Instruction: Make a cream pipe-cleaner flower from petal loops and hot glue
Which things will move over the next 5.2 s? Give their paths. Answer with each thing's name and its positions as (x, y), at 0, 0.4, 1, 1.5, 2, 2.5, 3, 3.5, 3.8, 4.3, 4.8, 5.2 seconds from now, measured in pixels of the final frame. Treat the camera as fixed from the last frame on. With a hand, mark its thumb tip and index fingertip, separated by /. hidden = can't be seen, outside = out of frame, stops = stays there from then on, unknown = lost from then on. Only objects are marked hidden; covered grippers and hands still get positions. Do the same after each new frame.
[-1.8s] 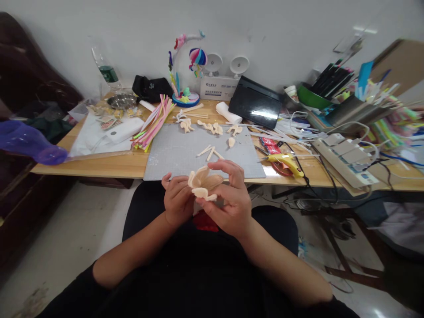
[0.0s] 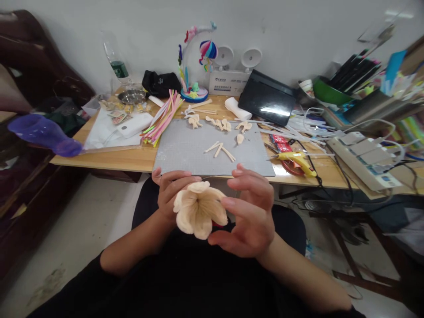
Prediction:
cream pipe-cleaner flower: (200, 209) (213, 184) (214, 160) (236, 148) (218, 149) (151, 129) (187, 143) (202, 150) (204, 151) (210, 153) (213, 154) (207, 154)
thin white thread: hidden hidden hidden hidden hidden (199, 171) (222, 179) hidden hidden hidden hidden (221, 177)
right hand: (215, 237)/(224, 204) (210, 210)/(219, 159) (215, 176)/(210, 169) (232, 159)/(226, 159) (225, 163)/(220, 174) (223, 201)/(224, 204) (241, 195)/(236, 192) (207, 186)/(201, 178) (209, 189)/(207, 186) (216, 186)/(217, 195) (222, 193)/(216, 197) (233, 181)/(229, 183)

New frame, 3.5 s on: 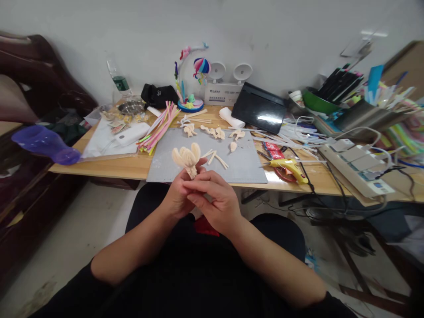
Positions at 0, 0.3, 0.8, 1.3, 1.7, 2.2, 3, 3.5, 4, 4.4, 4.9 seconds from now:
cream pipe-cleaner flower: (187, 159) (189, 160) (196, 162) (199, 163) (194, 163) (196, 165) (173, 151) (169, 144) (74, 141) (176, 146) (193, 147)
thin white thread: hidden hidden hidden hidden (207, 185) (206, 183) (205, 181) hidden hidden hidden (238, 218)
left hand: (194, 185)/(205, 163) (189, 203)/(206, 165) (203, 209)/(204, 178) (206, 212)/(205, 180) (201, 211)/(201, 177) (210, 211)/(203, 174) (175, 159)/(183, 158) (174, 149)/(181, 152) (93, 135)/(108, 142) (205, 171)/(206, 181) (205, 171)/(206, 170)
right hand: (191, 194)/(183, 186) (193, 196)/(190, 193) (201, 193)/(202, 202) (207, 200)/(200, 205) (219, 188)/(214, 190) (199, 204)/(198, 202) (233, 182)/(236, 176) (194, 190)/(191, 192) (228, 209)/(227, 214) (218, 180)/(213, 175) (216, 165)/(213, 158)

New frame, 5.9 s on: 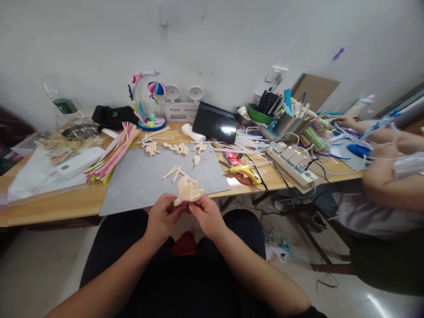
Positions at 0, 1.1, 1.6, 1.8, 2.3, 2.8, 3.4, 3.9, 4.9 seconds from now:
cream pipe-cleaner flower: (189, 192) (162, 191) (136, 181) (132, 178) (145, 177) (155, 190) (155, 194) (160, 189) (150, 177)
cream pipe-cleaner petal: (184, 148) (184, 148) (184, 148) (181, 149) (166, 168) (174, 183) (175, 189) (177, 184) (165, 175)
thin white thread: hidden (160, 222) (162, 217) (162, 215) (164, 209) hidden hidden hidden hidden
left hand: (186, 207)/(184, 204) (154, 199)/(162, 206) (143, 189)/(149, 188) (139, 185)/(144, 184) (155, 184)/(157, 182) (168, 201)/(168, 197) (170, 208)/(165, 192) (173, 199)/(171, 193) (153, 188)/(156, 192)
right hand: (187, 207)/(185, 202) (165, 231)/(159, 235) (186, 156)/(184, 154) (185, 154)/(184, 154) (172, 181)/(170, 179) (176, 203)/(171, 201) (176, 210)/(168, 210) (183, 206)/(177, 199) (242, 183)/(243, 176)

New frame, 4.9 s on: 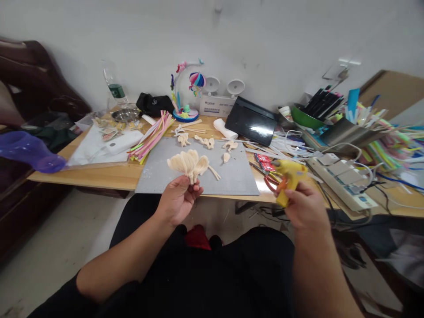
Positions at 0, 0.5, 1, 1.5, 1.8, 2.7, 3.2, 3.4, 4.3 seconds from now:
cream pipe-cleaner flower: (188, 164) (184, 165) (181, 164) (178, 165) (177, 164) (176, 163) (195, 170) (189, 169) (195, 174)
yellow hot glue gun: (290, 175) (235, 195) (227, 199) (222, 199) (221, 199) (268, 175) (264, 179) stops
cream pipe-cleaner petal: (202, 165) (197, 163) (192, 164) (187, 162) (185, 162) (187, 166) (207, 181) (207, 187) (203, 186)
left hand: (191, 175)/(191, 180) (190, 178)/(189, 182) (190, 179)/(185, 180) (190, 180)/(183, 182) (189, 179)/(182, 181) (187, 177)/(180, 179) (197, 189)/(195, 189) (192, 189)/(192, 189) (198, 196)/(194, 193)
right hand: (283, 190)/(285, 182) (222, 206)/(221, 198) (220, 206)/(218, 199) (217, 205)/(216, 200) (218, 205)/(216, 200) (265, 176)/(268, 182) (210, 187)/(209, 163) (211, 190)/(209, 185) (210, 191)/(204, 193)

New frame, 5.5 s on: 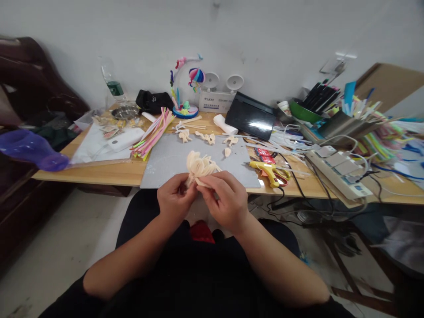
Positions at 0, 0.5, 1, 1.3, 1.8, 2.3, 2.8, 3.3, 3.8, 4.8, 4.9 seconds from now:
cream pipe-cleaner flower: (201, 167) (184, 163) (189, 165) (190, 167) (195, 166) (196, 165) (182, 159) (177, 157) (193, 161) (186, 164) (187, 165)
cream pipe-cleaner petal: (211, 169) (199, 162) (204, 164) (199, 168) hidden hidden hidden hidden hidden hidden hidden
cream pipe-cleaner petal: (227, 152) (227, 152) (227, 152) (227, 152) (227, 152) (227, 152) (227, 152) (217, 147) (206, 160) (205, 164) (202, 164)
left hand: (195, 184)/(193, 179) (182, 174)/(190, 179) (183, 175)/(189, 182) (186, 177)/(189, 178) (189, 175)/(188, 188) (191, 174)/(196, 179) (184, 169)/(192, 172) (182, 166)/(182, 172) (190, 172)/(190, 185) (189, 176)/(191, 174) (191, 176)/(192, 176)
right hand: (203, 189)/(200, 180) (215, 191)/(218, 175) (211, 187)/(210, 172) (198, 177)/(196, 178) (198, 175)/(201, 165) (220, 164)/(219, 158) (232, 162)/(230, 157) (223, 153)/(221, 154) (196, 175)/(200, 173) (198, 181)/(200, 176) (197, 181)/(198, 177)

